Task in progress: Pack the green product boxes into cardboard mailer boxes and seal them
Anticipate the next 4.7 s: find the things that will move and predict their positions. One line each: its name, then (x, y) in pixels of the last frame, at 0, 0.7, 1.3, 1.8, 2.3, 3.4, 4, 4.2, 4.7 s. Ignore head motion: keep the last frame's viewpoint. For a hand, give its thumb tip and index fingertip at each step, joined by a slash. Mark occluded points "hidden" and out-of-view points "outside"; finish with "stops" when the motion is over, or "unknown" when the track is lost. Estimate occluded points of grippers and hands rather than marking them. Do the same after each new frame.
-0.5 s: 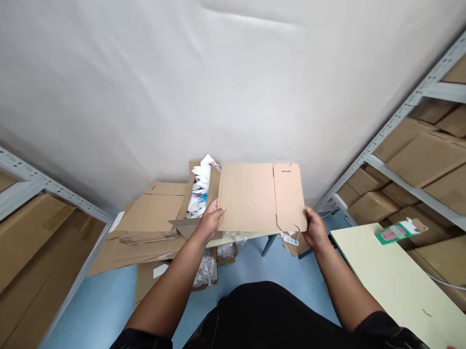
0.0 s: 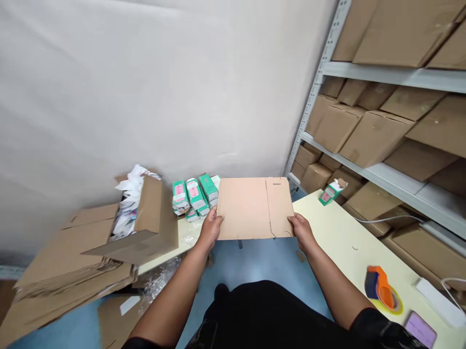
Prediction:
brown cardboard mailer box: (255, 207) (301, 201) (349, 221) (362, 221) (360, 215) (350, 210) (356, 225) (359, 227) (369, 233)
left hand: (224, 217)/(224, 204) (274, 196)/(276, 191) (319, 205)/(321, 201) (337, 205)/(335, 199) (337, 194)/(336, 193) unknown
right hand: (288, 217)/(287, 217) (329, 226)/(331, 225) (380, 255)/(379, 256) (387, 249)/(388, 249) (381, 244)/(382, 245) (359, 226)/(352, 225) (354, 220)/(355, 219) (360, 223)/(359, 222) (375, 235)/(375, 229)

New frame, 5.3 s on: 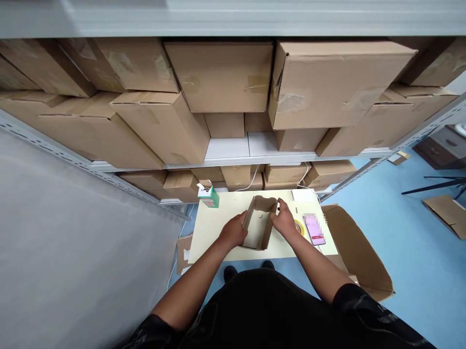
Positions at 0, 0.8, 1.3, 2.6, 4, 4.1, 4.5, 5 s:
brown cardboard mailer box: (259, 222) (255, 225) (250, 215) (251, 207) stops
orange and blue tape dispenser: (299, 228) (299, 228) (299, 228) (299, 228) (299, 228) (299, 228) (299, 228) (289, 225)
left hand: (245, 232)/(249, 212) (238, 228)/(231, 217) (228, 211)/(228, 215) (240, 216)/(237, 218) (238, 212)/(240, 208) stops
right hand: (272, 213)/(275, 199) (277, 216)/(276, 211) (275, 219)/(273, 212) (265, 213)/(265, 209) (267, 209)/(271, 195) (267, 210)/(269, 197) (282, 211)/(280, 209) (285, 234)/(288, 229)

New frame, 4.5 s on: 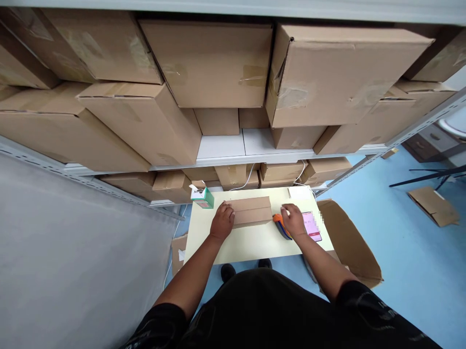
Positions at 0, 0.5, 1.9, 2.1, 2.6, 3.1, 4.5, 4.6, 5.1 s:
brown cardboard mailer box: (250, 211) (250, 212) (243, 223) stops
orange and blue tape dispenser: (282, 226) (287, 223) (227, 219) (229, 220) (231, 220) (235, 218) (224, 220) stops
left hand: (234, 213)/(236, 214) (233, 213)/(235, 214) (231, 201)/(233, 205) (231, 199)/(233, 205) (231, 203)/(231, 206) (230, 202)/(231, 206) (229, 207)/(226, 210) (228, 208)/(226, 211) (227, 210)/(228, 208)
right hand: (281, 211)/(278, 209) (283, 233)/(286, 228) (246, 209)/(256, 209) (246, 210)/(256, 209) (245, 212)/(256, 210) (244, 213)/(256, 211) stops

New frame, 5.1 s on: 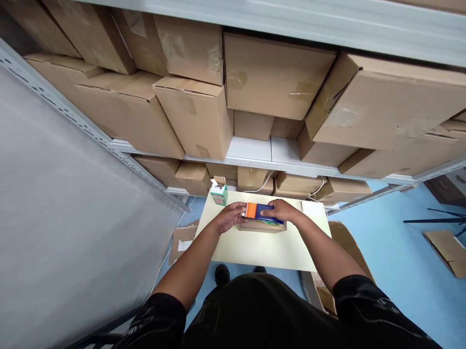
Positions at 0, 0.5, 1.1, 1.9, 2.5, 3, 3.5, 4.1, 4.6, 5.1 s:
brown cardboard mailer box: (261, 225) (261, 225) (261, 225) (261, 225) (266, 221) (267, 218) (272, 215) stops
orange and blue tape dispenser: (264, 213) (263, 214) (275, 214) (273, 215) (272, 214) (289, 216) (327, 224) (324, 225) (308, 223) (302, 225)
left hand: (246, 209)/(247, 207) (249, 209)/(248, 209) (230, 211)/(230, 212) (244, 213)/(244, 214) (256, 233)/(258, 204) (254, 229)/(257, 203) stops
right hand: (260, 215)/(270, 216) (259, 216)/(269, 216) (270, 215)/(280, 216) (267, 214)/(278, 216) (265, 215)/(277, 215) (281, 215)/(292, 217) (319, 223)/(327, 227) (314, 223)/(324, 226) (296, 223)/(308, 224) (290, 220)/(298, 222)

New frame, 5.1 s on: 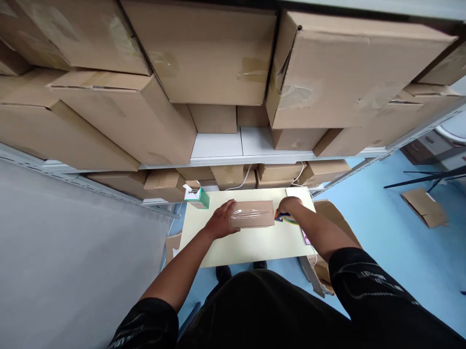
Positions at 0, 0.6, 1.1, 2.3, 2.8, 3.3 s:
brown cardboard mailer box: (251, 214) (252, 214) (251, 213) hidden hidden (242, 228)
left hand: (238, 230)/(237, 201) (239, 231)/(238, 202) (218, 206)/(224, 209) unknown
right hand: (275, 213)/(284, 213) (277, 220)/(280, 221) (278, 203)/(272, 212) unknown

